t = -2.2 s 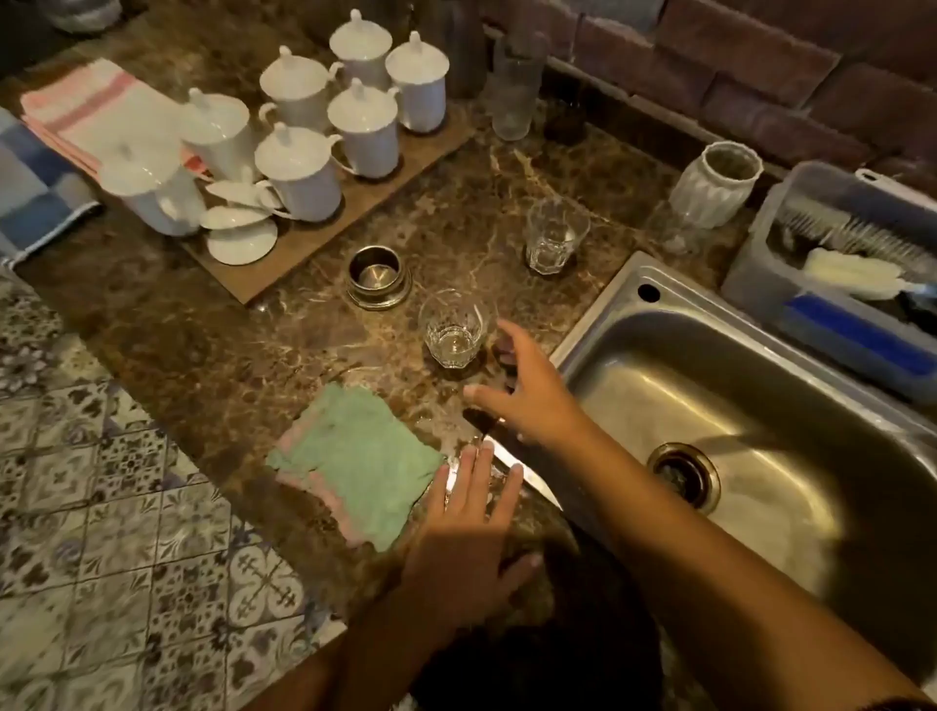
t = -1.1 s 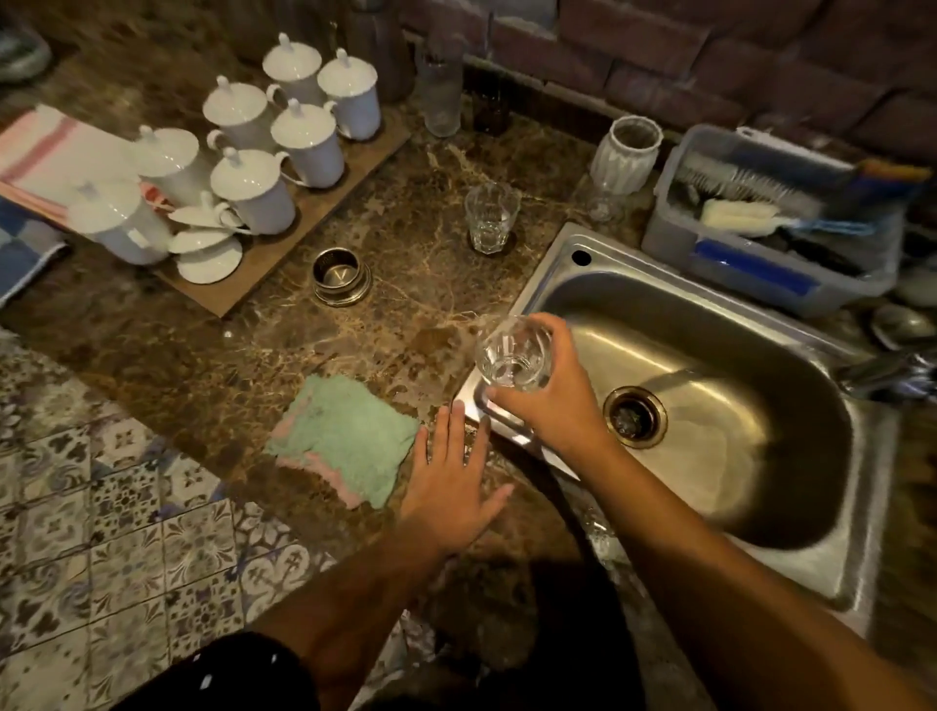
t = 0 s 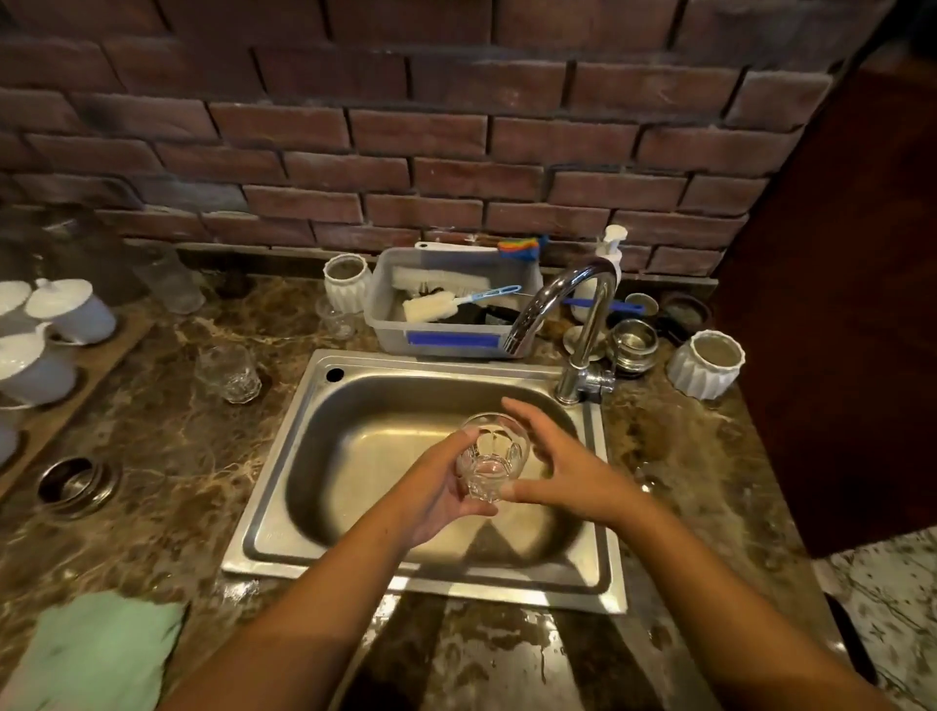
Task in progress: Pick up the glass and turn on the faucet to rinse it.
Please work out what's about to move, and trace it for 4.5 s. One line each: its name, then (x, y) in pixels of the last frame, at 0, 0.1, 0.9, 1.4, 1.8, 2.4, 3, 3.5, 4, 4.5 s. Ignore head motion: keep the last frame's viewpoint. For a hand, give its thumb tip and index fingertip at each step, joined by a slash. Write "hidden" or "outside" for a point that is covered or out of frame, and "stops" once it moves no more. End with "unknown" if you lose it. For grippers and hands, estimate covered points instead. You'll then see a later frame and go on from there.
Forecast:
clear faceted drinking glass: (490, 454) (498, 444) (503, 409) (496, 412) (490, 413) (480, 429) (474, 424) (475, 426) (471, 403) (471, 401)
left hand: (478, 432)/(499, 439) (489, 418)/(507, 427) (488, 383)/(506, 404) (485, 390)/(499, 408) (482, 394)/(491, 411) (474, 401)/(488, 421) (466, 394)/(479, 415) (458, 390)/(471, 402) (456, 387)/(475, 396) (465, 393)/(477, 403)
right hand: (496, 494)/(498, 405) (539, 443)/(536, 387) (617, 344)/(595, 364) (624, 346)/(596, 368) (615, 354)/(600, 363) (467, 444)/(460, 428) (464, 442)/(457, 444) (474, 399)/(457, 405) (451, 415)/(437, 418) (457, 411)/(447, 425)

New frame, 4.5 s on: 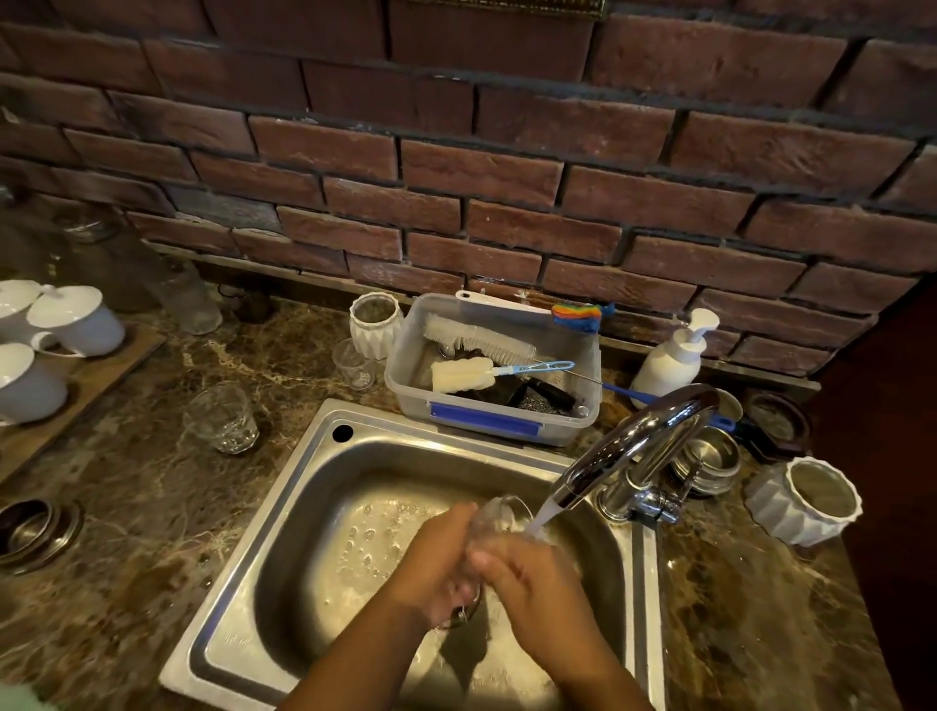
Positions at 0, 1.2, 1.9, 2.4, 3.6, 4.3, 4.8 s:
left hand: (489, 511)/(501, 531) (470, 488)/(482, 505) (496, 511)/(509, 526) (478, 494)/(489, 505) (497, 505)/(516, 529) (490, 501)/(505, 519) (475, 492)/(488, 502)
right hand: (475, 549)/(459, 564) (490, 524)/(468, 535) (485, 566)/(470, 561) (499, 514)/(476, 526) (466, 579)/(453, 569) (474, 538)/(464, 564) (497, 514)/(475, 521)

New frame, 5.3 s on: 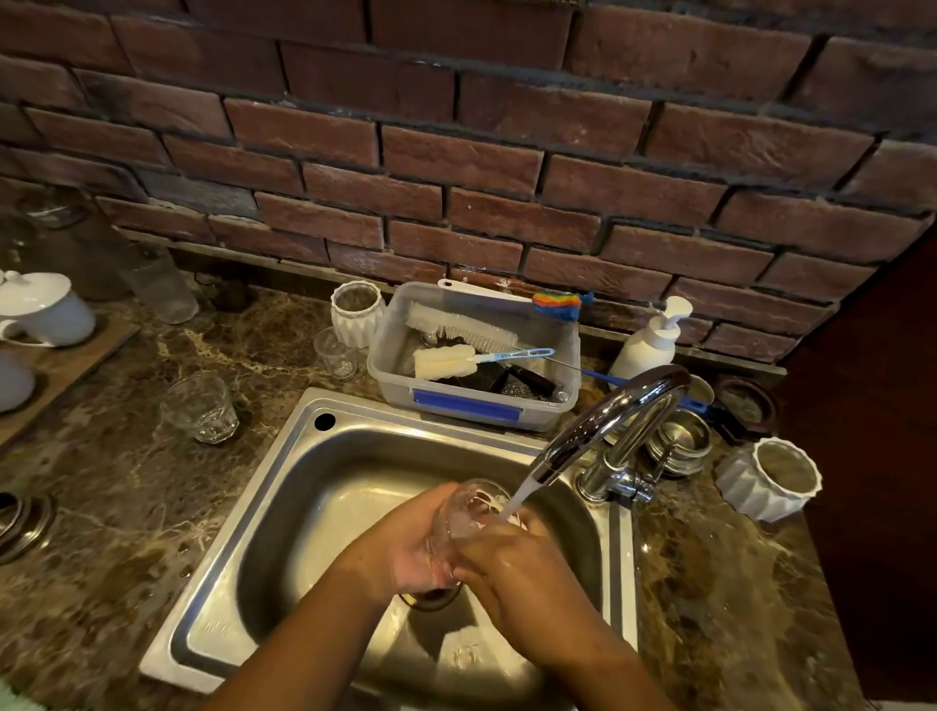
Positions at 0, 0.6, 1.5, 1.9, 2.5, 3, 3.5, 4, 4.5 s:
clear faceted drinking glass: (471, 519) (491, 524) (492, 522) (476, 520) (484, 509) (492, 515) (493, 511) (487, 522) (494, 553)
left hand: (483, 490)/(505, 516) (477, 469)/(489, 482) (479, 475)/(491, 484) (481, 493)/(503, 513) (465, 478)/(482, 486) (466, 486)/(481, 499) (480, 482)/(494, 504) (453, 478)/(472, 493) (500, 472)/(549, 525)
right hand: (454, 558)/(438, 547) (497, 492)/(472, 499) (497, 497)/(473, 500) (446, 559)/(441, 557) (483, 496)/(459, 514) (473, 509)/(458, 540) (482, 502)/(464, 525) (483, 494)/(461, 517) (476, 474)/(486, 503)

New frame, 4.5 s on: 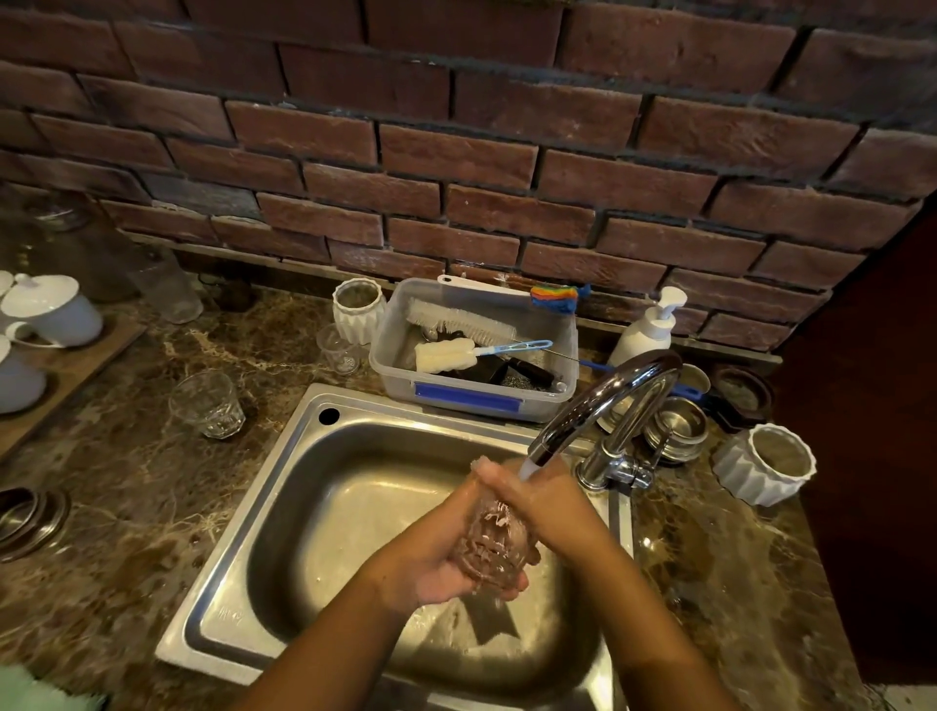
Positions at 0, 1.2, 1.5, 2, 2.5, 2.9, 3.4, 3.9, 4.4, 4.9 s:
clear faceted drinking glass: (495, 534) (497, 507) (498, 526) (491, 525) (494, 523) (493, 526) (492, 536) (492, 532) (488, 530) (489, 516)
left hand: (499, 456)/(548, 507) (468, 454)/(515, 468) (470, 467)/(512, 488) (485, 463)/(522, 491) (481, 465)/(530, 505) (470, 469)/(505, 487) (488, 470)/(517, 501) (483, 474)/(526, 508) (493, 475)/(508, 498) (458, 467)/(500, 474)
right hand: (476, 459)/(487, 486) (496, 441)/(492, 447) (492, 449)/(490, 476) (495, 451)/(491, 483) (502, 439)/(501, 468) (489, 452)/(492, 486) (497, 464)/(492, 490) (490, 458)/(503, 495) (503, 479)/(497, 472) (475, 512)/(496, 479)

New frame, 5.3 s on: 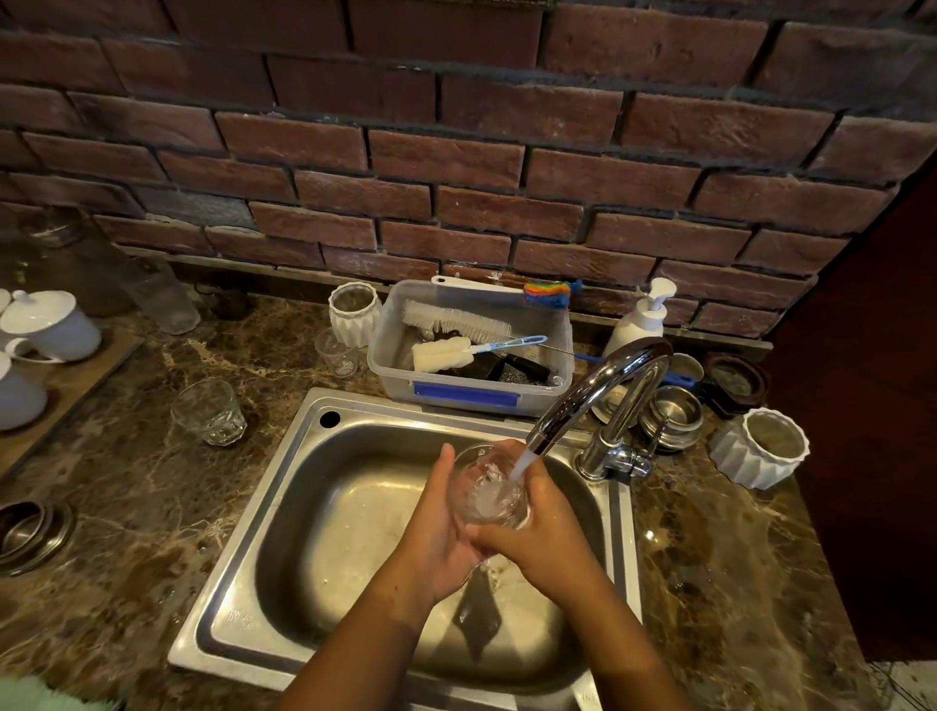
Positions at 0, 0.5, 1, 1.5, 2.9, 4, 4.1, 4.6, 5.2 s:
clear faceted drinking glass: (489, 490) (504, 497) (505, 506) (515, 507) (501, 504) (516, 505) (527, 497) (527, 511) (564, 552)
left hand: (456, 451)/(505, 469) (484, 451)/(499, 457) (491, 466)/(481, 465) (481, 477)/(521, 494) (470, 472)/(502, 482) (483, 462)/(518, 460) (493, 460)/(525, 456) (506, 470)/(518, 475) (486, 503)/(512, 520)
right hand: (468, 534)/(491, 452) (470, 548)/(508, 460) (474, 542)/(498, 477) (493, 545)/(514, 472) (472, 473)/(498, 469) (472, 531)/(528, 464) (479, 529)/(536, 462) (520, 494)/(509, 485) (528, 549)/(558, 506)

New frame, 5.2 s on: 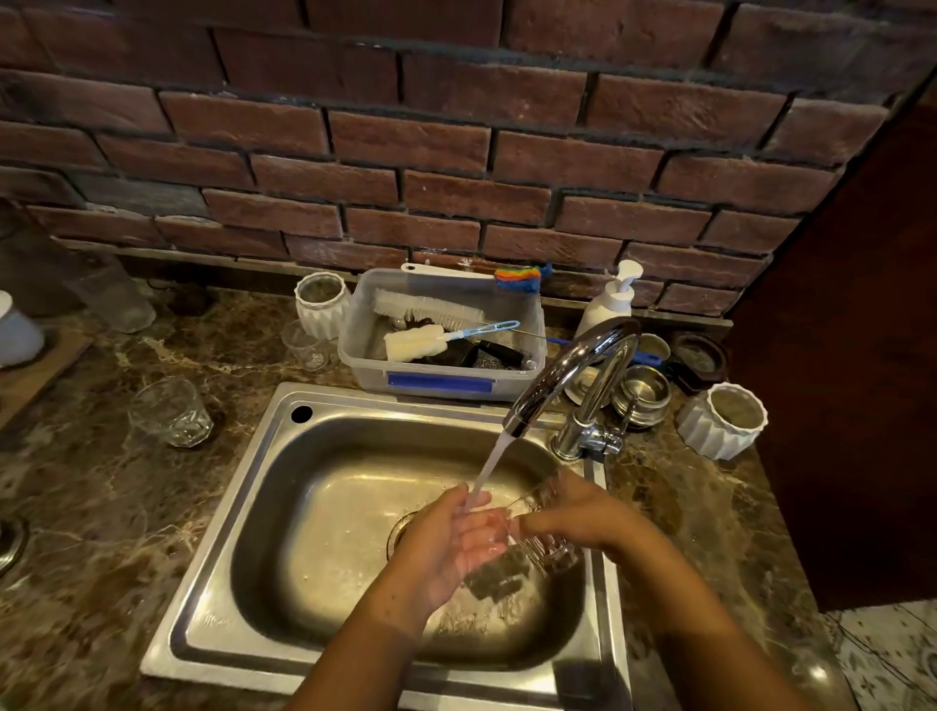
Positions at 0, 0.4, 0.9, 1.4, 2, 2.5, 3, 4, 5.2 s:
clear faceted drinking glass: (543, 531) (472, 497) (488, 480) (479, 489) (482, 485) (478, 488) (480, 539) (475, 623) (633, 553)
left hand: (465, 489)/(491, 504) (439, 460)/(469, 460) (450, 466)/(481, 465) (448, 458)/(465, 450) (447, 457)/(472, 455) (445, 458)/(476, 458) (454, 464)/(459, 447) (456, 552)/(484, 578) (524, 688)/(499, 632)
right hand: (509, 530)/(535, 487) (446, 540)/(475, 468) (458, 527)/(491, 452) (453, 536)/(483, 457) (454, 530)/(485, 453) (453, 537)/(479, 458) (463, 554)/(482, 498) (467, 599)/(463, 595) (634, 582)/(617, 502)

